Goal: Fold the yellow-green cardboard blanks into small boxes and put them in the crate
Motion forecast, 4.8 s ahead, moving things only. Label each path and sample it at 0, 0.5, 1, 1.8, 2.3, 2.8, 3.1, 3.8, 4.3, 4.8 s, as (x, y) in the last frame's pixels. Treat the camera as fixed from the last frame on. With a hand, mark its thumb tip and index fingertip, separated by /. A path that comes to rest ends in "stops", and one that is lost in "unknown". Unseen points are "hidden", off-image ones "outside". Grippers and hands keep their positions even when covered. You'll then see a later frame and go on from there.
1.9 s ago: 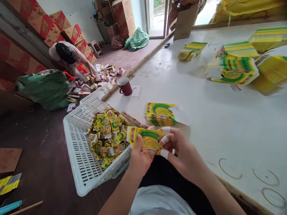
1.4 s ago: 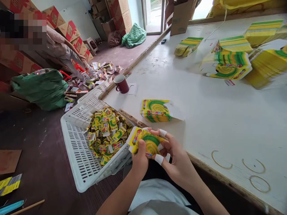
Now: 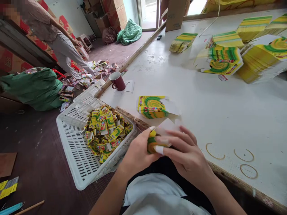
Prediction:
yellow-green cardboard box blank: (158, 139) (166, 142) (166, 148) (156, 141) (158, 138) hidden hidden hidden hidden hidden
yellow-green cardboard box blank: (153, 105) (153, 105) (153, 105) (153, 105) (153, 105) (152, 104) (154, 100) (141, 144) (150, 138) (160, 142)
left hand: (162, 155)/(156, 130) (170, 153)/(162, 129) (167, 155)/(168, 139) (158, 148)/(155, 134) (159, 146)/(157, 130) (127, 128)/(120, 121) (146, 134)/(141, 126) (135, 139)/(145, 137) (141, 131)/(146, 129) (166, 157)/(159, 133)
right hand: (168, 147)/(159, 143) (177, 133)/(170, 121) (166, 147)/(160, 127) (162, 146)/(159, 127) (162, 146)/(160, 134) (166, 110)/(161, 99) (166, 111)/(166, 99) (147, 157)/(147, 130) (168, 141)/(160, 139) (169, 145)/(182, 121)

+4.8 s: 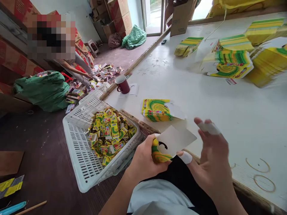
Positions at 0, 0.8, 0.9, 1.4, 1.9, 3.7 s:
yellow-green cardboard box blank: (165, 146) (162, 144) (159, 145) (161, 147) (159, 145) hidden
yellow-green cardboard box blank: (158, 108) (158, 108) (158, 108) (158, 108) (158, 108) (146, 147)
left hand: (171, 163)/(164, 138) (161, 154)/(158, 137) (161, 153)/(157, 137) (162, 157)/(161, 137) (158, 155)/(159, 139) (142, 143)/(152, 138)
right hand: (175, 151)/(189, 126) (171, 148)/(165, 131) (170, 150)/(163, 134) (172, 151)/(165, 147) (171, 151)/(162, 147) (156, 155)/(154, 132)

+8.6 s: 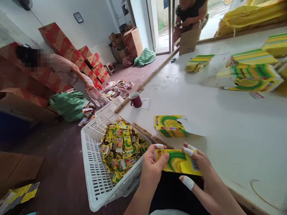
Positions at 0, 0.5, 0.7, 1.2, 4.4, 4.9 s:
yellow-green cardboard box blank: (177, 162) (128, 134) hidden hidden hidden hidden
yellow-green cardboard box blank: (172, 124) (172, 124) (169, 122) (157, 150) hidden hidden
left hand: (171, 153)/(166, 149) (125, 135)/(119, 134) (128, 140)/(121, 137) (148, 145)/(162, 139) unknown
right hand: (186, 170)/(185, 149) (184, 133)/(187, 119) (187, 128)/(179, 120) (176, 156)/(175, 145) unknown

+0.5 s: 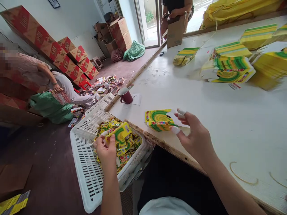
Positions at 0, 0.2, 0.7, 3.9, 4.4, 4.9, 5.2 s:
yellow-green cardboard box blank: (160, 118) (157, 117) (146, 147) hidden hidden (147, 160) (147, 164)
left hand: (114, 135)/(108, 135) (118, 139)/(111, 137) (137, 143)/(151, 135) unknown
right hand: (171, 127)/(174, 113) (174, 122)/(167, 114) (165, 150)/(164, 139) unknown

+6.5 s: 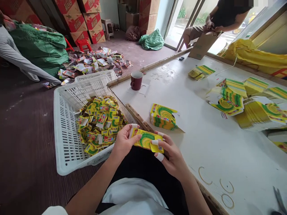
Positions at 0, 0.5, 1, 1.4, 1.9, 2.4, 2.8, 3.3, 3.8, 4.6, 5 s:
yellow-green cardboard box blank: (147, 140) (146, 135) (110, 124) hidden hidden hidden hidden hidden hidden hidden hidden
yellow-green cardboard box blank: (164, 115) (164, 115) (164, 114) (146, 130) (142, 138) (140, 139) (146, 138) (150, 146) (158, 152) (149, 144) (151, 144)
left hand: (145, 135)/(139, 128) (143, 132)/(138, 126) (117, 126)/(112, 120) (139, 131)/(151, 123) (135, 132)/(152, 136) (147, 139)/(142, 133) (143, 133)/(146, 134) (156, 173)/(151, 133) (154, 161)/(158, 143) (150, 154)/(150, 140) (150, 154)/(151, 141)
right hand: (154, 151)/(151, 144) (150, 142)/(158, 128) (173, 122)/(175, 116) (156, 140)/(164, 127) (147, 147)/(153, 132) (137, 155)/(141, 138) (147, 148)/(147, 143) (161, 153)/(151, 157) (157, 143)/(151, 131) (154, 150)/(148, 141) (154, 150)/(149, 145)

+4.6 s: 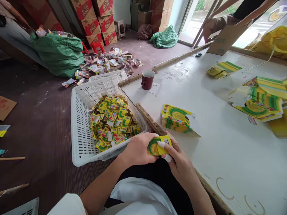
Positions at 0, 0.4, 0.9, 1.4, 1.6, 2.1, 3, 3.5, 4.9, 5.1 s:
yellow-green cardboard box blank: (159, 146) (160, 146) (157, 140) (134, 123) hidden hidden hidden hidden hidden hidden
yellow-green cardboard box blank: (177, 116) (177, 116) (177, 116) (177, 116) (175, 115) (181, 116) (148, 139) (142, 140) (154, 153) (161, 147)
left hand: (160, 156)/(159, 142) (159, 156)/(160, 142) (156, 150)/(155, 132) (138, 133)/(131, 118) (137, 133)/(133, 123) (164, 156)/(160, 136) (140, 129)/(156, 132) (135, 129)/(145, 135) (161, 179)/(160, 144) (162, 163)/(161, 142)
right hand: (164, 152)/(157, 142) (163, 152)/(159, 146) (166, 144)/(165, 130) (185, 124)/(189, 116) (185, 122)/(184, 117) (185, 130)/(200, 123) (156, 148)/(164, 131) (142, 156)/(147, 137) (162, 161)/(152, 163) (175, 152)/(199, 134)

